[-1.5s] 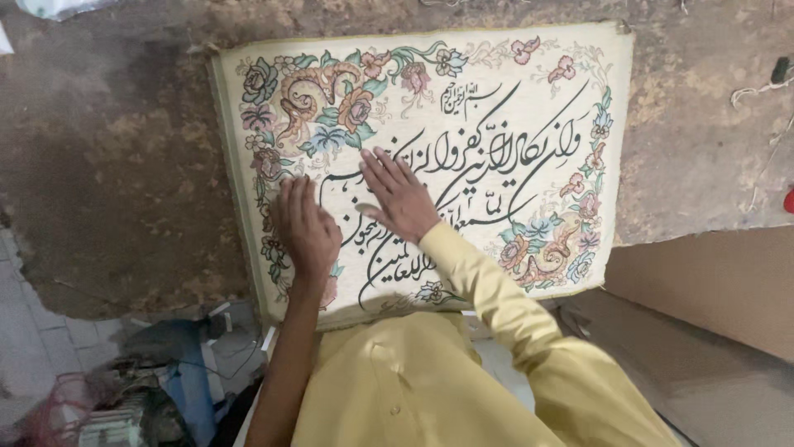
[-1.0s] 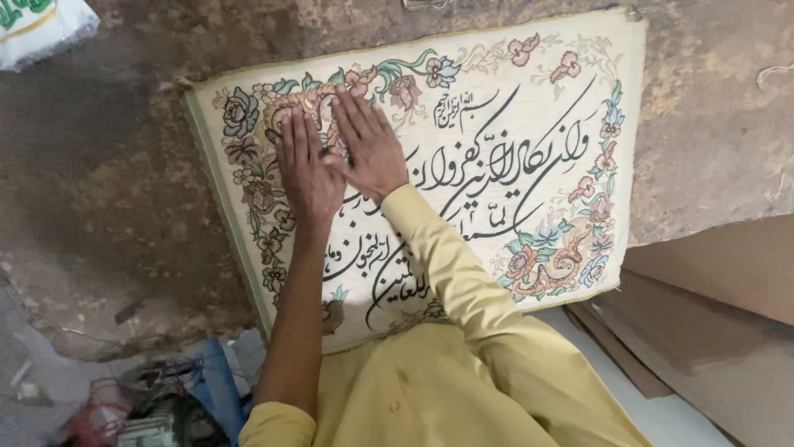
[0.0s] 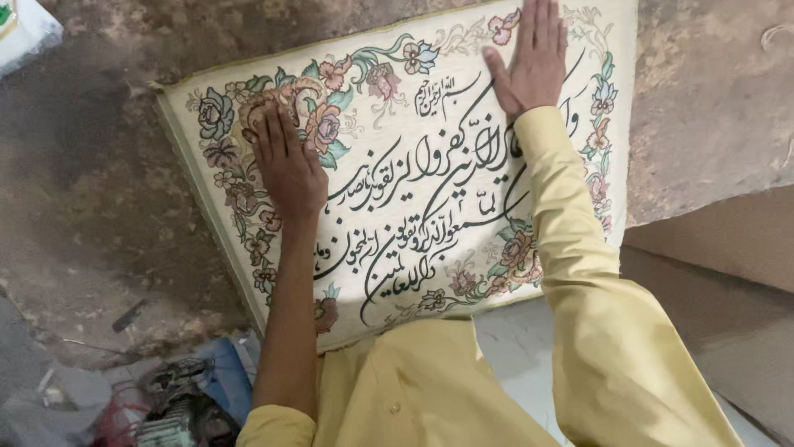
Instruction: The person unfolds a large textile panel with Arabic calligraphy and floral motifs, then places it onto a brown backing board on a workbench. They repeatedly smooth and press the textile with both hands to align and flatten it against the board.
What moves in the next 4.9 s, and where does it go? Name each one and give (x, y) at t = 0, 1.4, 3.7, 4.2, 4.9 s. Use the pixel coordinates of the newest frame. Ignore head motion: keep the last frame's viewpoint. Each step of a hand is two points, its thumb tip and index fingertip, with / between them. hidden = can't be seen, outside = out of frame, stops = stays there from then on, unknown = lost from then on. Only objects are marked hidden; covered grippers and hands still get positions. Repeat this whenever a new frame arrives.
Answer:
cream calligraphy textile panel with floral border: (416, 171) (417, 179) (411, 179) (409, 164) (431, 162)
left hand: (306, 142)/(280, 108) (319, 232)/(286, 202) (330, 189)/(301, 156) (333, 181)/(302, 148) (351, 242)/(321, 204)
right hand: (481, 51)/(527, 4) (485, 212)/(528, 178) (542, 20)/outside (564, 153)/(614, 124) (561, 214)/(613, 186)

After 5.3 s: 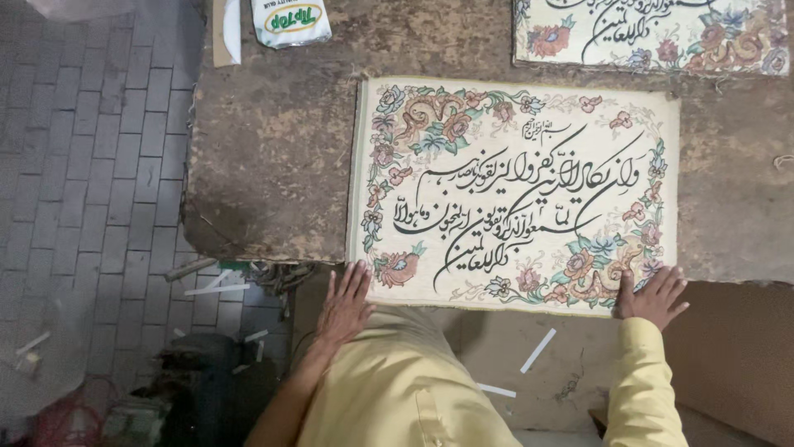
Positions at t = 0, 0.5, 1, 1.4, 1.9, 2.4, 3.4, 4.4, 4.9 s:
left hand: (377, 304)/(368, 266) (408, 225)/(413, 186) (418, 165)/(424, 127) (408, 146)/(409, 109) (412, 143)/(417, 109) (424, 163)/(438, 127) (421, 159)/(435, 122) stops
right hand: (626, 267)/(673, 261) (464, 188)/(502, 166) (449, 163)/(485, 150) (447, 165)/(484, 154) (447, 168)/(485, 155) (447, 169)/(483, 156) (448, 168)/(485, 156) stops

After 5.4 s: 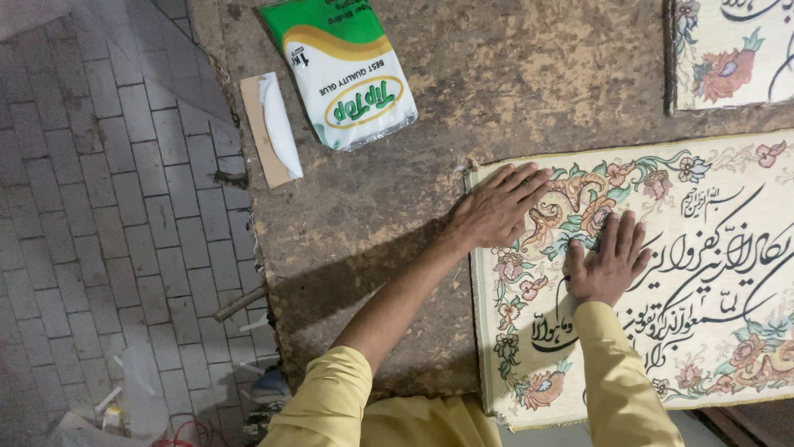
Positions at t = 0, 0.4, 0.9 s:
left hand: (520, 220)/(545, 181) (523, 211)/(545, 180) (511, 195)/(535, 175)
right hand: (574, 241)/(614, 215) (574, 241)/(614, 216) (551, 189)/(577, 166)

